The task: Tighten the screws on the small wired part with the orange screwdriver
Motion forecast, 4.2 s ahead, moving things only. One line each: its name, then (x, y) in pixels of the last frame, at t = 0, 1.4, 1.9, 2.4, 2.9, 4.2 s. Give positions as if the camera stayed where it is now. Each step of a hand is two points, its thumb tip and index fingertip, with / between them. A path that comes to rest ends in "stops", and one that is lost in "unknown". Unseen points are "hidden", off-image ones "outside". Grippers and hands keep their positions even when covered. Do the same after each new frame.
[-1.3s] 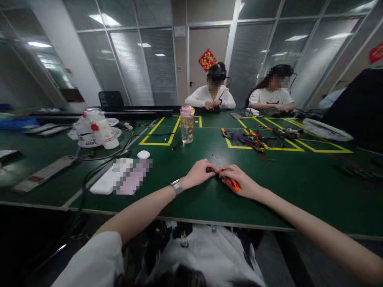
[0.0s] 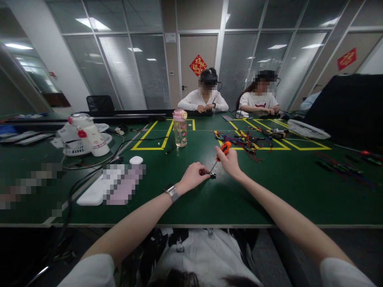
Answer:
left hand: (210, 176)/(209, 174) (209, 176)/(210, 177) (209, 174)/(211, 175) (209, 175)/(210, 175) (209, 175)/(211, 172) (212, 164)/(216, 166)
right hand: (216, 148)/(221, 158) (218, 147)/(222, 157) (217, 148)/(222, 159) (218, 147)/(222, 158) (217, 148)/(222, 159) (214, 143)/(208, 140)

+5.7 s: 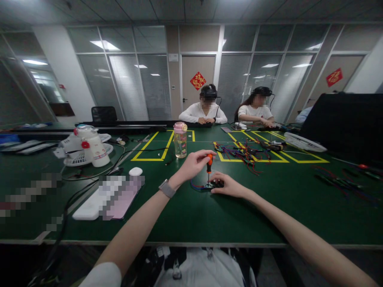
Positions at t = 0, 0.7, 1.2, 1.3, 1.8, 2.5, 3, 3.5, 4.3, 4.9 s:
orange screwdriver: (209, 169) (201, 172) (197, 170) (198, 171) stops
small wired circuit part: (209, 187) (201, 191) stops
left hand: (210, 158)/(217, 155) (207, 159)/(208, 158) (196, 153)/(201, 153) (197, 152)/(201, 152) (200, 155)/(206, 151) (201, 155)/(205, 151) (198, 155)/(206, 152) (200, 156)/(206, 155) stops
right hand: (210, 192)/(208, 184) (201, 192)/(202, 191) (199, 191)/(200, 190) stops

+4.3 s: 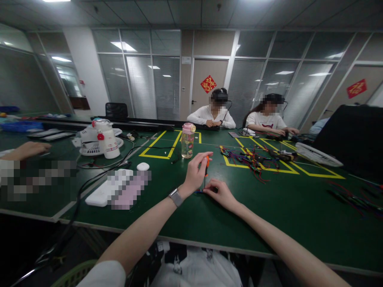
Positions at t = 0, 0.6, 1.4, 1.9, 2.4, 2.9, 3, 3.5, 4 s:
left hand: (207, 158)/(214, 154) (207, 159)/(214, 155) (211, 160)/(213, 158) (211, 161)/(212, 158) (212, 161)/(211, 159) (211, 160)/(214, 156) (213, 161)/(212, 160) (216, 165)/(216, 160) (213, 164)/(218, 157)

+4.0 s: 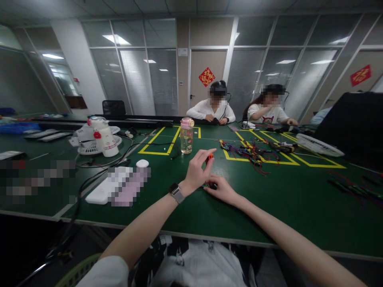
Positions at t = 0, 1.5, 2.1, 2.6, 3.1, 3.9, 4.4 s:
left hand: (212, 159)/(217, 152) (205, 156)/(209, 150) (205, 155)/(208, 146) (204, 154)/(208, 146) (202, 153)/(207, 147) (206, 153)/(210, 148) (204, 152)/(210, 150)
right hand: (206, 188)/(204, 188) (212, 206)/(204, 200) unknown

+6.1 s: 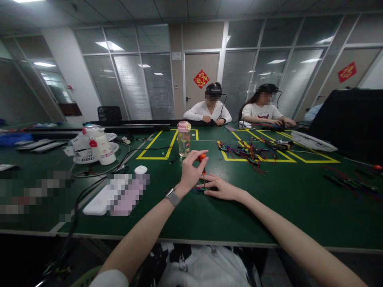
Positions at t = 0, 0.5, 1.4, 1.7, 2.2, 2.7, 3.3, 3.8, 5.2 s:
right hand: (205, 194)/(196, 187) (203, 193)/(199, 189) (209, 194)/(212, 191) (209, 194)/(208, 188) (207, 192)/(209, 189) (207, 192)/(206, 188) stops

